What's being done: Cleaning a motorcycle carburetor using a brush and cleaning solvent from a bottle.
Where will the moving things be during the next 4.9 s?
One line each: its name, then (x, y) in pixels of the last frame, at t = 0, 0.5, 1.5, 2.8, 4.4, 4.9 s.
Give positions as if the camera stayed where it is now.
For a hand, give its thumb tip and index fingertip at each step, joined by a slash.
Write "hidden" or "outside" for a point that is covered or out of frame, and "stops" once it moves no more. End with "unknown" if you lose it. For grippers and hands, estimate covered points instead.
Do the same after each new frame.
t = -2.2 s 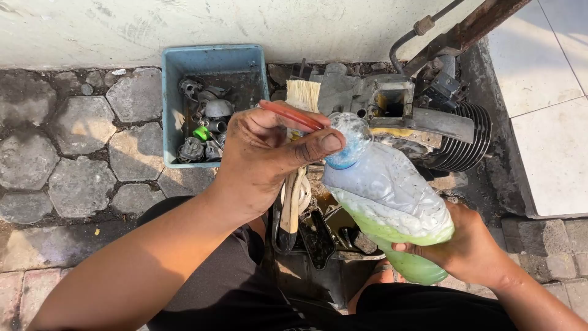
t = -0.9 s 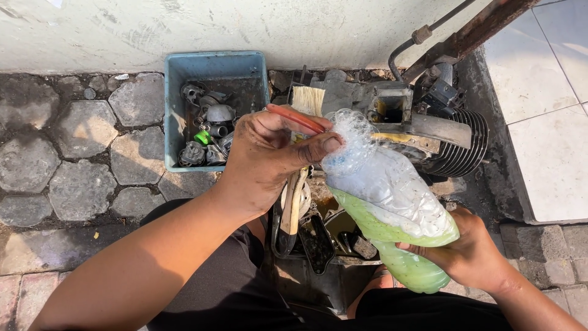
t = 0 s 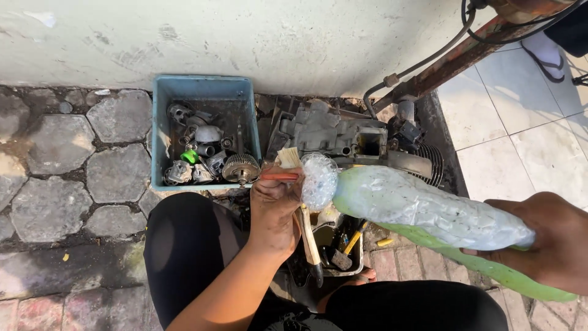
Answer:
plastic bottle of green liquid: (441, 222) (421, 216) (423, 239) (398, 195) (463, 163) (454, 139)
wooden-handled paintbrush: (303, 216) (278, 217) (293, 227) (306, 170) (265, 113) (264, 109)
metal carburetor with red hose: hidden (225, 193) (245, 200) (321, 177) (289, 131) (283, 127)
left hand: (304, 182)/(295, 176) (281, 189)/(274, 177) (305, 201)/(301, 191) (328, 134)/(329, 132) (270, 62)/(277, 74) (268, 61)/(278, 77)
right hand: (470, 261)/(455, 221) (439, 242)/(421, 215) (438, 269)/(432, 237) (431, 248)/(468, 257) (468, 155)/(466, 159) (439, 149)/(465, 148)

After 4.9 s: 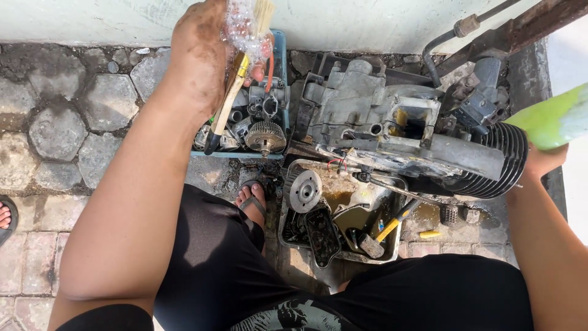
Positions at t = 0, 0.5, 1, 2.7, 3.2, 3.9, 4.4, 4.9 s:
plastic bottle of green liquid: (556, 118) (540, 97) (511, 100) (489, 208) stops
wooden-handled paintbrush: (237, 75) (233, 75) (213, 71) (189, 175) (188, 270) (194, 133) (221, 140) (218, 104)
metal carburetor with red hose: (266, 101) (263, 96) (251, 87) (240, 205) (297, 276) (346, 244) (372, 235) (366, 253)
left hand: (235, 1)/(259, 27) (227, 9)/(239, 23) (214, 3)/(208, 37) (138, 170)/(151, 144) (134, 267)/(199, 243) (122, 81)/(164, 130) (197, 102)/(233, 132) (238, 126)/(233, 122)
right hand: (525, 132)/(570, 133) (517, 115)/(561, 109) (420, 123)/(442, 115) outside (306, 266)/(290, 214) (376, 262)/(356, 199) (377, 251)/(391, 213) (363, 262)/(378, 235)

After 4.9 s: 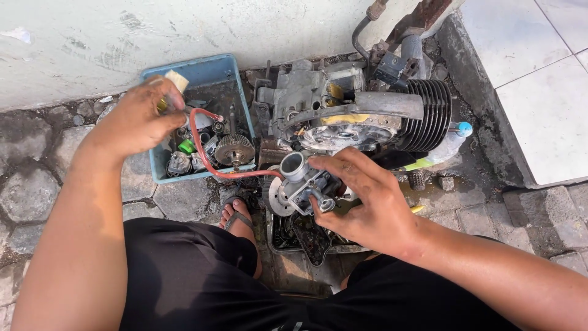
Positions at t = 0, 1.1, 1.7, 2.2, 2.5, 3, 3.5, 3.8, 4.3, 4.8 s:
wooden-handled paintbrush: (164, 99) (203, 158) (203, 163) (213, 169) (215, 167) (209, 161) (203, 165) (190, 149) (187, 168) (244, 226)
metal carburetor with red hose: (309, 184) (301, 144) (317, 153) (313, 175) (312, 162) (310, 154) (308, 161) (318, 157) (356, 140) (419, 193)
left hand: (186, 116)/(182, 116) (241, 160)/(252, 139) (254, 152)/(249, 163) (259, 165)/(256, 171) (258, 173)/(260, 164) (241, 172)/(266, 153) (230, 176)/(254, 160) (232, 139)/(234, 115) (263, 172)/(183, 139) (239, 231)/(317, 216)
right hand: (311, 196)/(312, 161) (322, 168)/(330, 128) (342, 165)/(346, 131) (344, 186)/(337, 180) (340, 176)/(336, 154) (334, 166)/(322, 124) (329, 159)/(315, 131) (336, 147)/(326, 126) (367, 142)/(357, 113) (436, 189)/(415, 161)

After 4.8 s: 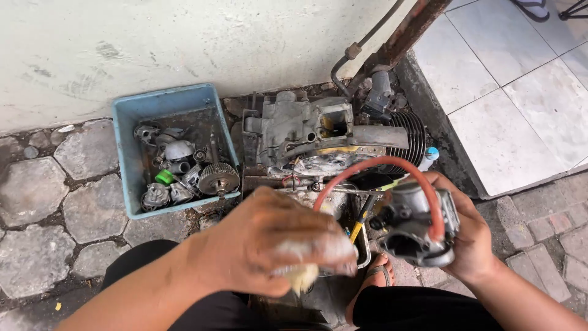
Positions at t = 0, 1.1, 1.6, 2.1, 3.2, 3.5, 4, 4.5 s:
wooden-handled paintbrush: (296, 271) (307, 180) (323, 176) (371, 237) (349, 236) (386, 211) (351, 196) (324, 184)
metal carburetor with red hose: (418, 221) (379, 198) (347, 204) hidden hidden hidden hidden (294, 239)
left hand: (305, 279)/(353, 254) (323, 180)/(317, 143) (350, 180)/(337, 142) (379, 244)/(401, 223) (326, 187)/(344, 163) (345, 176)/(337, 167) (340, 221)/(314, 169) (247, 173)/(191, 174)
right hand: (433, 217)/(411, 192) (387, 185)/(375, 170) (360, 193)/(332, 176) (401, 200)/(386, 181) (370, 290)/(375, 286) (397, 233)/(387, 238) (329, 216)/(314, 201) (329, 258)/(312, 218)

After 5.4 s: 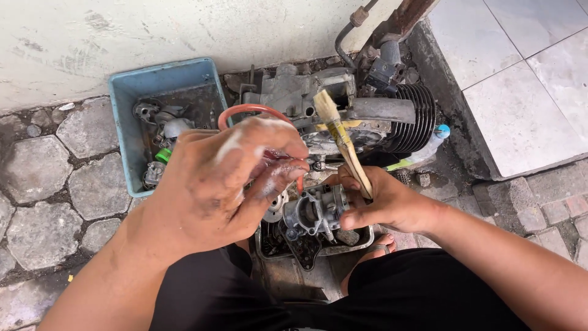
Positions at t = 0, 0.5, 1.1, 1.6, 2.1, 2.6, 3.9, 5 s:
wooden-handled paintbrush: (345, 147) (399, 131) (430, 127) (436, 118) (420, 123) (426, 122) (455, 136) (424, 126)
metal carburetor with red hose: (317, 211) (345, 190) (355, 178) (355, 168) (356, 167) (358, 170) (366, 174) (351, 178)
left hand: (274, 161)/(287, 144) (307, 207)/(328, 202) (251, 125)/(256, 108) (231, 182)/(270, 166) (317, 187)/(316, 204) (311, 177)/(326, 178) (344, 196)/(344, 184) (333, 204)/(351, 143)
right hand: (343, 223)/(329, 193) (365, 189)/(392, 185) (379, 182)/(407, 182) (380, 168)/(409, 176) (374, 160)/(396, 175) (375, 163)/(405, 178) (383, 175)/(414, 189) (375, 171)/(399, 190)

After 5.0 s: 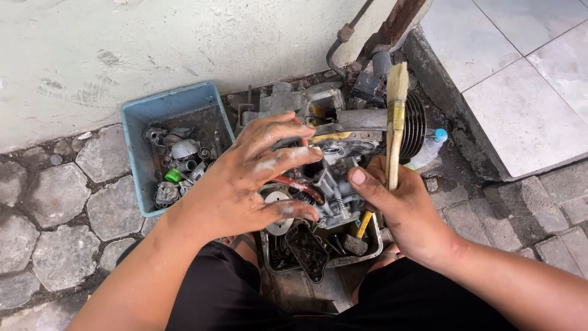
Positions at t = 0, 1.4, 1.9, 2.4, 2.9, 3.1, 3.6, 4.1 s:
wooden-handled paintbrush: (395, 133) (440, 146) (433, 128) (413, 147) (407, 124) (434, 96) (426, 102) (441, 102)
metal carburetor with red hose: (333, 187) (349, 184) (348, 170) (337, 184) (334, 167) (347, 160) (341, 165) (355, 161)
left hand: (313, 212)/(315, 155) (302, 185)/(281, 157) (300, 179)/(307, 167) (306, 181)/(306, 165) (336, 199)/(303, 150) (275, 169)/(294, 128) (292, 151)/(296, 147) (297, 171)/(299, 157)
right hand: (353, 179)/(379, 195) (364, 194)/(392, 183) (359, 174)/(390, 168) (348, 192)/(376, 185) (346, 167)/(371, 166) (371, 149)/(390, 147) (369, 149)/(378, 147) (385, 141)/(397, 157)

